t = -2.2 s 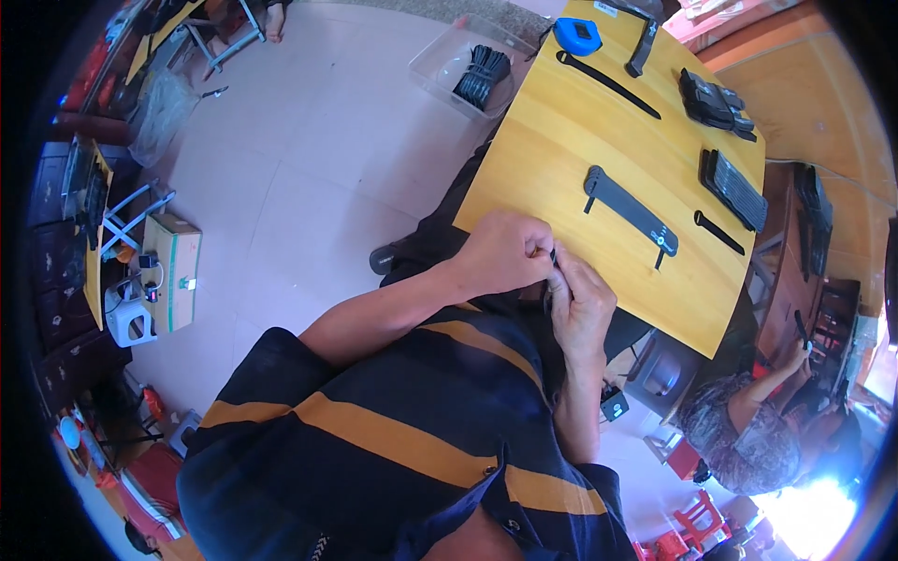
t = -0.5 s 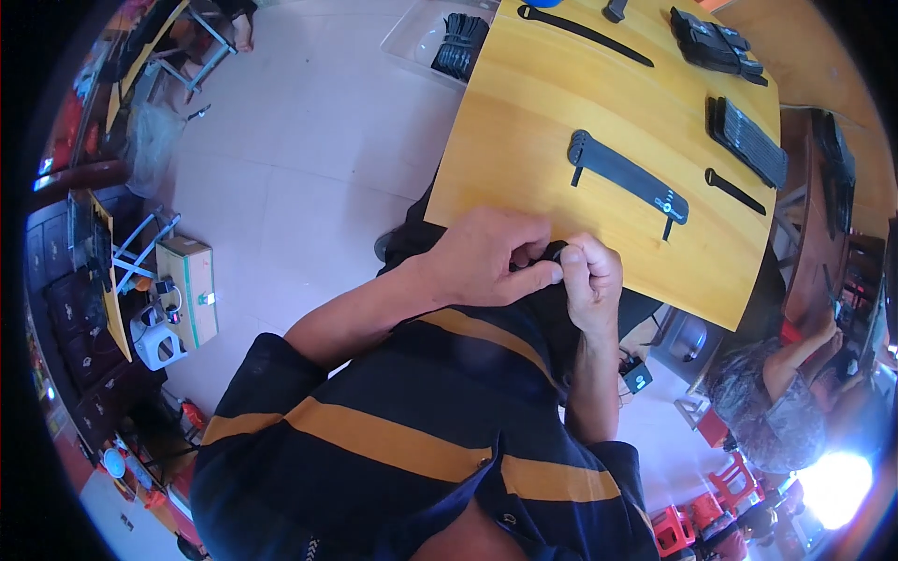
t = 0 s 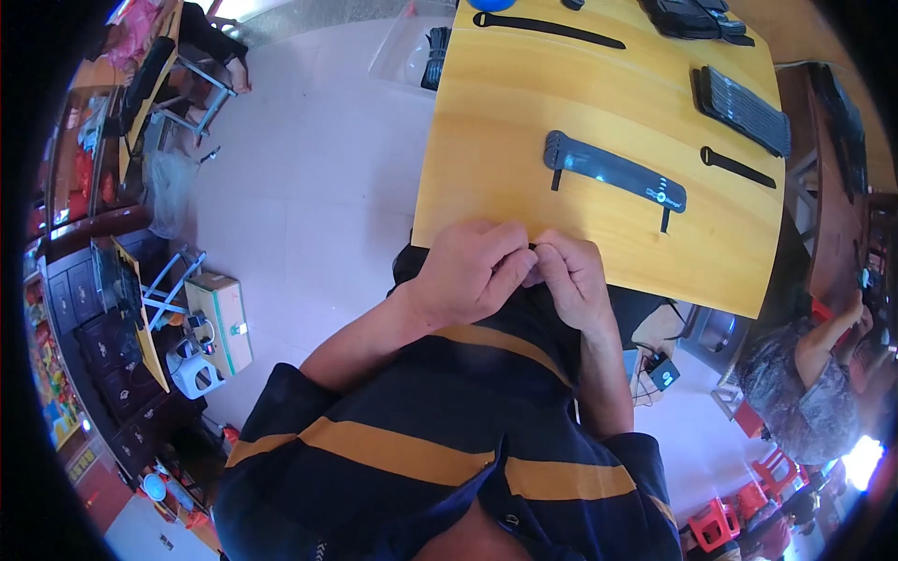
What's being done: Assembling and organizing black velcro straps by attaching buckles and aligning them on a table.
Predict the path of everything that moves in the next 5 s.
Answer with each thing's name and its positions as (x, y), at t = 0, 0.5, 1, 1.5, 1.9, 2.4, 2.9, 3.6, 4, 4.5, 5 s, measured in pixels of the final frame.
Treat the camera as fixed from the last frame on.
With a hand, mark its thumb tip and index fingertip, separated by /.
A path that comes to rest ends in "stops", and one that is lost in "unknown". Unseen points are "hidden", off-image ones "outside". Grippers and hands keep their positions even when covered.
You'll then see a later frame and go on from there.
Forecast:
gray velcro strap stack with logo: (532, 251) (539, 249) (548, 250) (706, 226) (603, 275) (558, 269) (565, 270) (587, 261) (538, 278) (532, 290) (539, 336)
black velcro strap: hidden hidden hidden (291, 191) (380, 142) (518, 93) (556, 87) (590, 69) stops
left hand: (529, 257)/(514, 260) (541, 257)/(521, 262) (529, 224)/(520, 248) (225, 171)/(235, 182) (397, 73)/(392, 92) (559, 122)/(557, 104) (507, 150)/(512, 111) (573, 293)/(590, 242) (531, 292)/(546, 265) (533, 310)/(535, 293) (521, 332)/(520, 317)
right hand: (538, 247)/(535, 270) (547, 241)/(537, 268) (571, 239)/(552, 261) (758, 291)/(735, 303) (707, 281)/(685, 298) (627, 254)/(618, 279) (620, 258)/(615, 277) (623, 243)/(605, 266) (576, 259)/(557, 276) (534, 283)/(540, 257) (531, 306)/(540, 286)

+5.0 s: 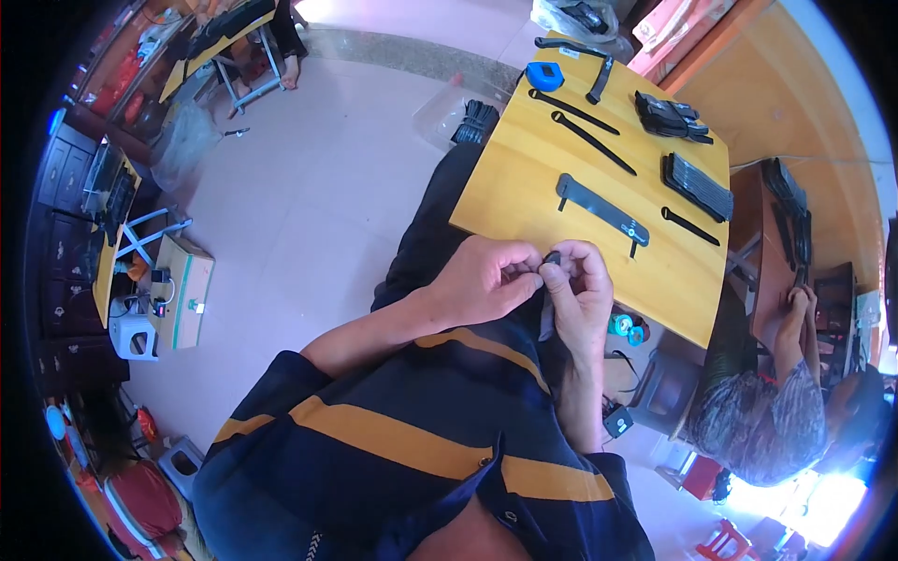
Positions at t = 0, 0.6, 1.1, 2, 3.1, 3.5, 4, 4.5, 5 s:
gray velcro strap stack with logo: (547, 292) (543, 294) (543, 277) (547, 298) (517, 287) (525, 291) stops
left hand: (536, 282)/(535, 273) (526, 246)/(530, 248) (530, 245)/(530, 243) (533, 269)/(531, 271) (513, 274)/(515, 276) (512, 276)/(512, 275) (513, 281)/(514, 280) (505, 279)/(505, 274) (508, 276)/(505, 272)
right hand: (543, 269)/(553, 252) (542, 266)/(539, 258) (547, 250)/(541, 244) (546, 267)/(538, 278) (522, 273)/(520, 285) stops

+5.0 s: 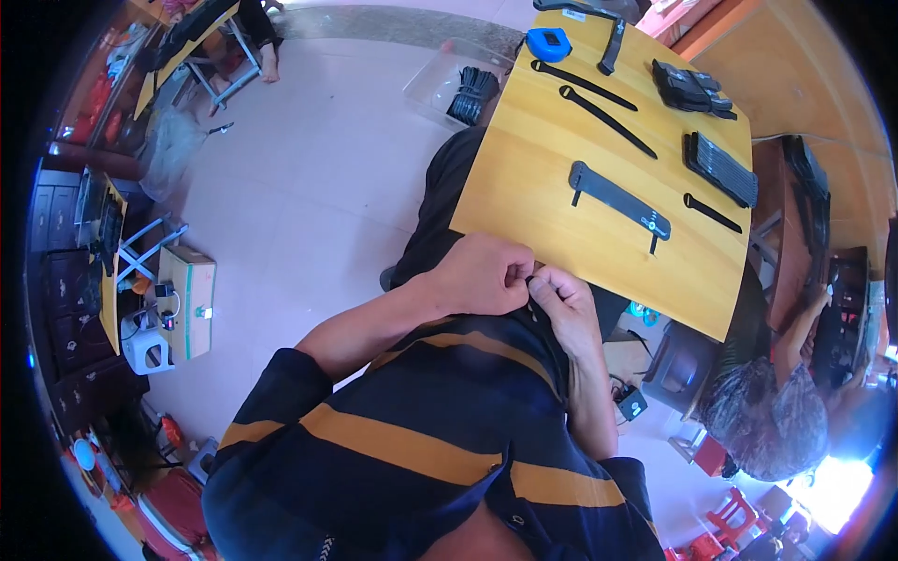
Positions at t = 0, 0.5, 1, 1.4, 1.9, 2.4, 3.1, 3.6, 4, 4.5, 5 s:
gray velcro strap stack with logo: (533, 302) (525, 300) (523, 284) (529, 278) (537, 282) (541, 282) (530, 271) (524, 270) (513, 292) (543, 261) (618, 237)
left hand: (518, 284)/(514, 280) (513, 284)/(511, 281) (513, 277)/(512, 277) (517, 276)/(510, 278) (532, 276)/(518, 277) (535, 275)/(520, 275) (524, 272)/(515, 278) (520, 287)/(504, 282) (511, 302)/(493, 299) (520, 246)/(510, 263) (325, 102)/(322, 120)
right hand: (531, 280)/(530, 292) (525, 283)/(523, 290) (528, 277)/(526, 285) (537, 267)/(541, 271) (538, 269)/(538, 283) (543, 274)/(541, 280) (534, 263)/(530, 283) (528, 269)/(527, 285) (522, 288)/(526, 300) (568, 256)/(560, 281) (698, 275)/(684, 289)

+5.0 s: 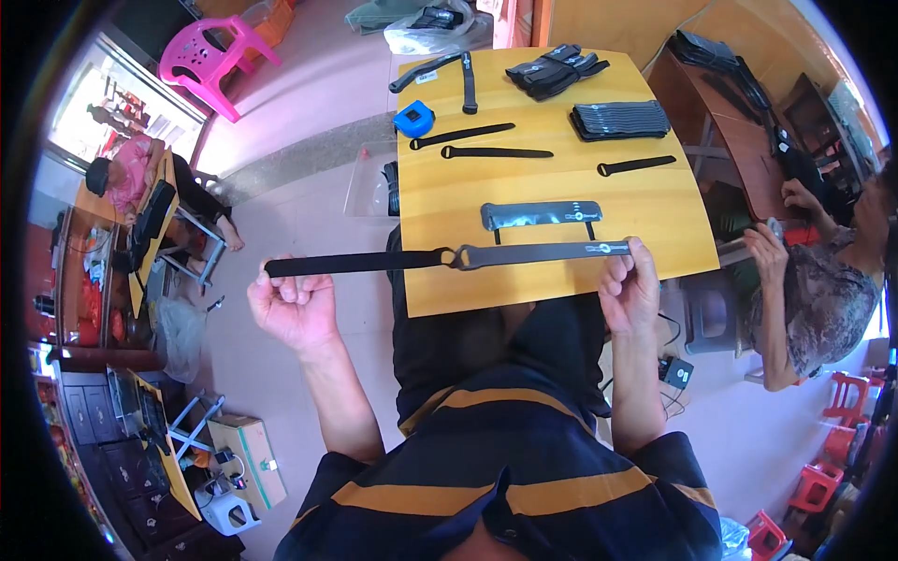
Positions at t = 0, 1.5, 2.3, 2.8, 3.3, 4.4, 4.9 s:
gray velcro strap stack with logo: (544, 252) (665, 297) (598, 308) (540, 295) (523, 281) (528, 289) (520, 321)
black velcro strap: (361, 261) (661, 214) stops
left hand: (262, 276)/(266, 290) (613, 220)/(612, 229) (465, 254)/(462, 227) (486, 255)/(487, 225) (488, 258)/(487, 227) (519, 307)/(524, 288) (498, 319)/(502, 303)
right hand: (638, 237)/(632, 258) (718, 306)/(709, 319) (676, 281)/(667, 295) (608, 230)/(606, 261) (581, 215)/(581, 248) (552, 278)/(537, 262) (519, 311)/(523, 311)

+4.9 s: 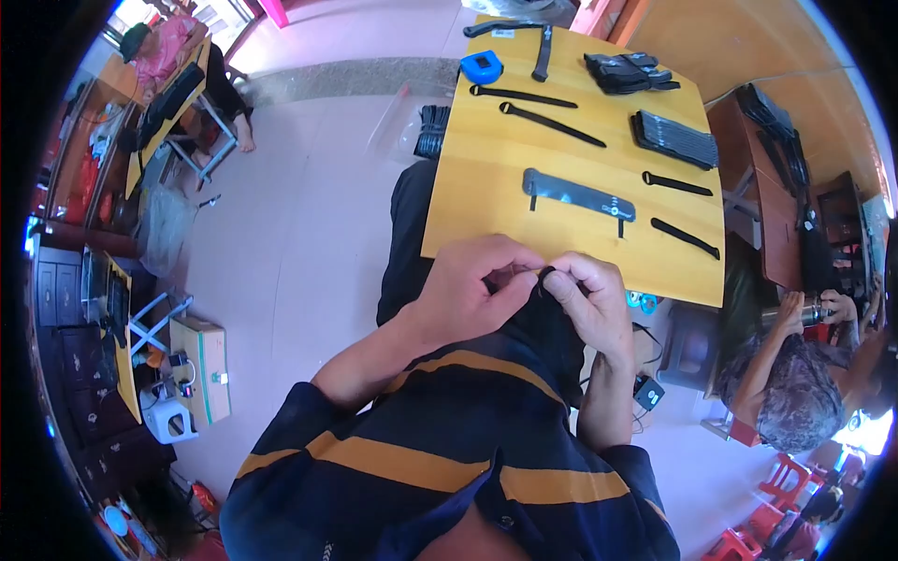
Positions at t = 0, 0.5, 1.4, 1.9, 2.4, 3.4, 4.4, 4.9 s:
gray velcro strap stack with logo: (544, 288) (530, 301) (523, 306) (518, 308) (512, 304) (498, 287) stops
left hand: (526, 279)/(535, 264) (516, 289)/(515, 287) (511, 293)/(511, 293) (508, 297)/(506, 297) (499, 292)/(495, 289) (489, 285)/(488, 280) (487, 278)/(480, 276) (492, 286)/(481, 285)
right hand: (546, 278)/(547, 279) (529, 289)/(535, 296) (520, 286)/(524, 307) (514, 292)/(522, 314) (507, 292)/(511, 303) (501, 281)/(507, 286) (510, 266)/(526, 276) (499, 282)/(506, 285)

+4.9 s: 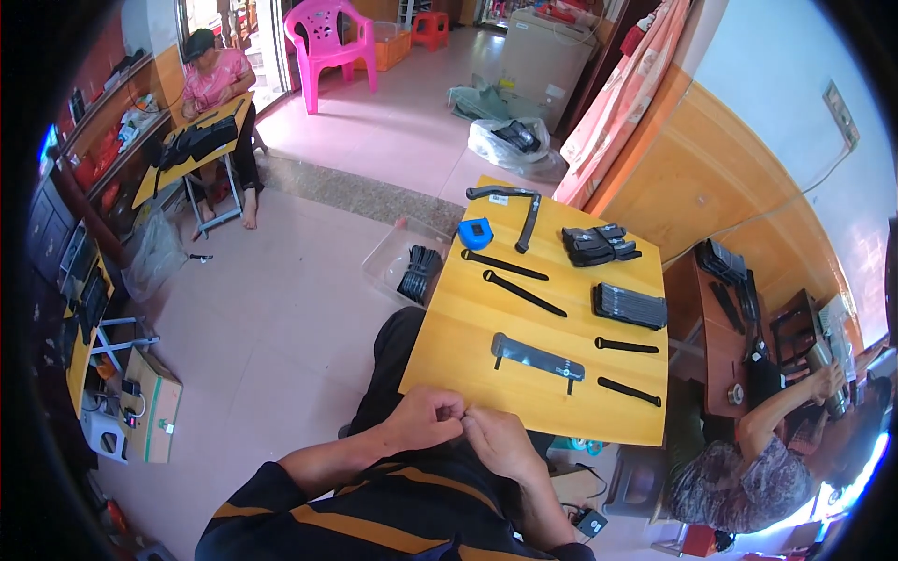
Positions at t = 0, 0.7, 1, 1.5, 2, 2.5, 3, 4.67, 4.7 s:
gray velcro strap stack with logo: (464, 422) (465, 428) (466, 426) (470, 423) (480, 427) (483, 425) (474, 435) (611, 428) (608, 428)
left hand: (458, 424)/(450, 422) (465, 433)/(457, 430) (460, 424)/(452, 430) (466, 415)/(457, 423) (472, 422)/(463, 429) (478, 416)/(470, 429) (482, 416)/(466, 430) (333, 283)/(338, 303) (346, 281)/(349, 300)
right hand: (465, 422)/(470, 424) (467, 429)/(474, 433) (467, 428)/(474, 436) (472, 414)/(468, 429) (481, 417)/(470, 431) (490, 409)/(483, 431) (491, 408)/(483, 428) (675, 427)/(664, 437) (675, 427)/(664, 438)

